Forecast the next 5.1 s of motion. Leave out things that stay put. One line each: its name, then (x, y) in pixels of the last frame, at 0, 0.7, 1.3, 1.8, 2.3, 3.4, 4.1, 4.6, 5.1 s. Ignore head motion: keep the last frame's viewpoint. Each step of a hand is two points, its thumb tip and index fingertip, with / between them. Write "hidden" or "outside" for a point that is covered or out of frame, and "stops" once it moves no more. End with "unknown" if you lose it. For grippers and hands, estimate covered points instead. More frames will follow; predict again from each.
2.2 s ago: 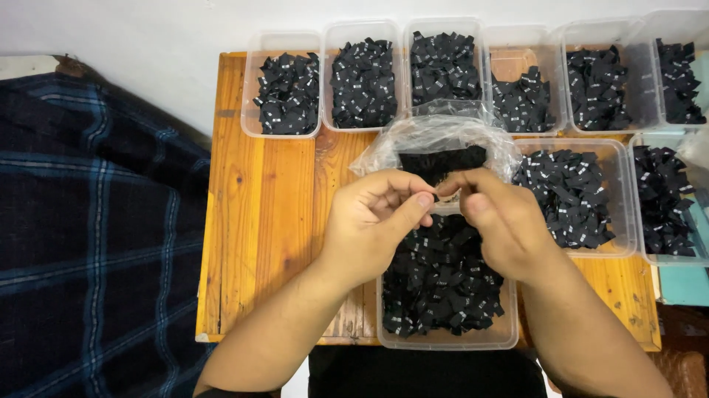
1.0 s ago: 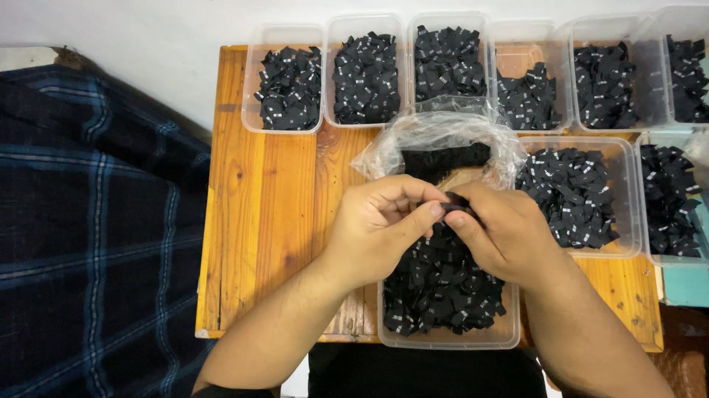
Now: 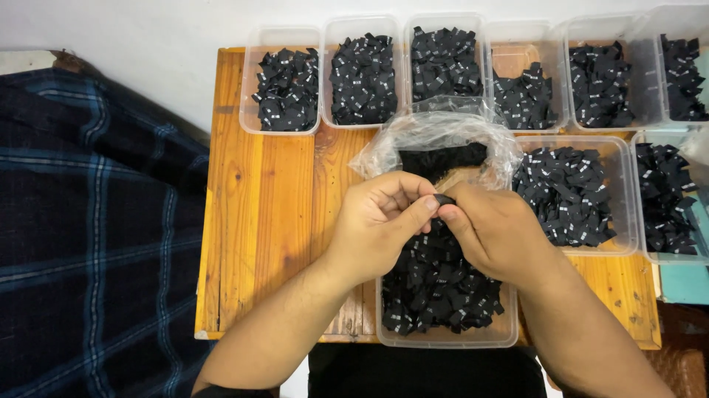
small black fabric label: (440, 199) (429, 182) (431, 188) (432, 191) (424, 179) hidden hidden hidden (430, 186)
left hand: (432, 198)/(436, 195) (423, 185)/(427, 172) (424, 187)/(430, 180) (423, 188)/(430, 182) (421, 183)/(425, 173) (437, 194)/(434, 183) (436, 192)/(436, 188) (422, 186)/(425, 172) (426, 188)/(429, 171)
right hand: (445, 207)/(445, 212) (450, 198)/(447, 213) (446, 196)/(451, 189) (441, 201)/(451, 195) (443, 198)/(451, 193) (444, 198)/(444, 204) (451, 199)/(450, 215) (456, 193)/(452, 213) (451, 197)/(448, 215)

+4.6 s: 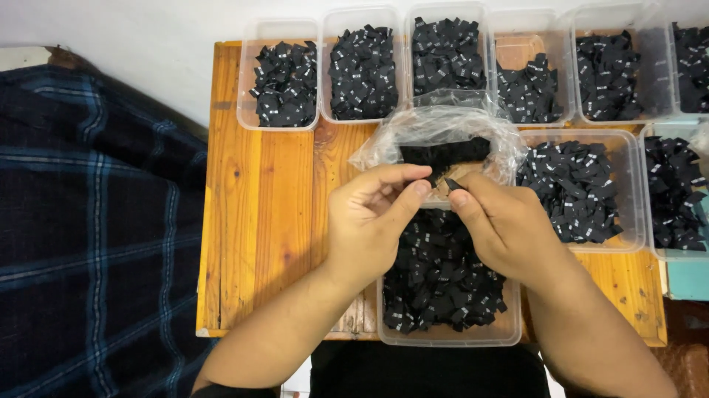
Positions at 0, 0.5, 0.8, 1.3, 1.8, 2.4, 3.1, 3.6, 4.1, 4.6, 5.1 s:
small black fabric label: hidden (432, 184) (438, 191) (441, 194) (437, 187) (433, 180) (421, 175) (438, 186) (445, 174) hidden hidden
thread snips with black blades: (456, 187) (454, 192) (453, 193) (454, 195) (454, 195) (487, 191) (488, 183) (488, 173) (497, 162) (502, 57) (559, 224)
left hand: (424, 183)/(427, 168) (428, 185)/(431, 168) (436, 191)/(439, 175) (437, 193)/(442, 178) (438, 195)/(440, 178) (424, 185)/(428, 168) (408, 176)/(424, 162) (424, 189)/(433, 160) (421, 192)/(419, 160) (394, 218)/(392, 201) (393, 236)/(364, 264)
right hand: (459, 189)/(455, 210) (454, 194)/(451, 212) (453, 195)/(452, 213) (452, 198)/(451, 213) (454, 200)/(452, 215) (493, 165)/(448, 198) (492, 157)/(467, 145) (455, 186)/(449, 162) (460, 176)/(466, 178) (487, 69)/(485, 70) (522, 223)/(522, 223)

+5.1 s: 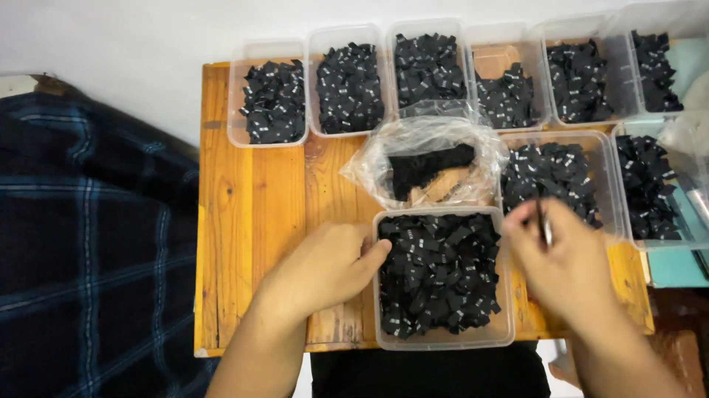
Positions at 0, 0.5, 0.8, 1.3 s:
thread snips with black blades: (543, 221) (524, 258) (476, 274) (483, 246)
clear square plastic tub of black labels: (442, 277) (412, 285) (338, 287) (328, 269)
left hand: (386, 242)/(360, 271) (331, 271)/(332, 288) (266, 276)/(271, 296) (266, 258)/(270, 275)
right hand: (508, 222)/(508, 222) (510, 266)/(494, 243) (464, 281)/(462, 253) (482, 267)/(499, 239)

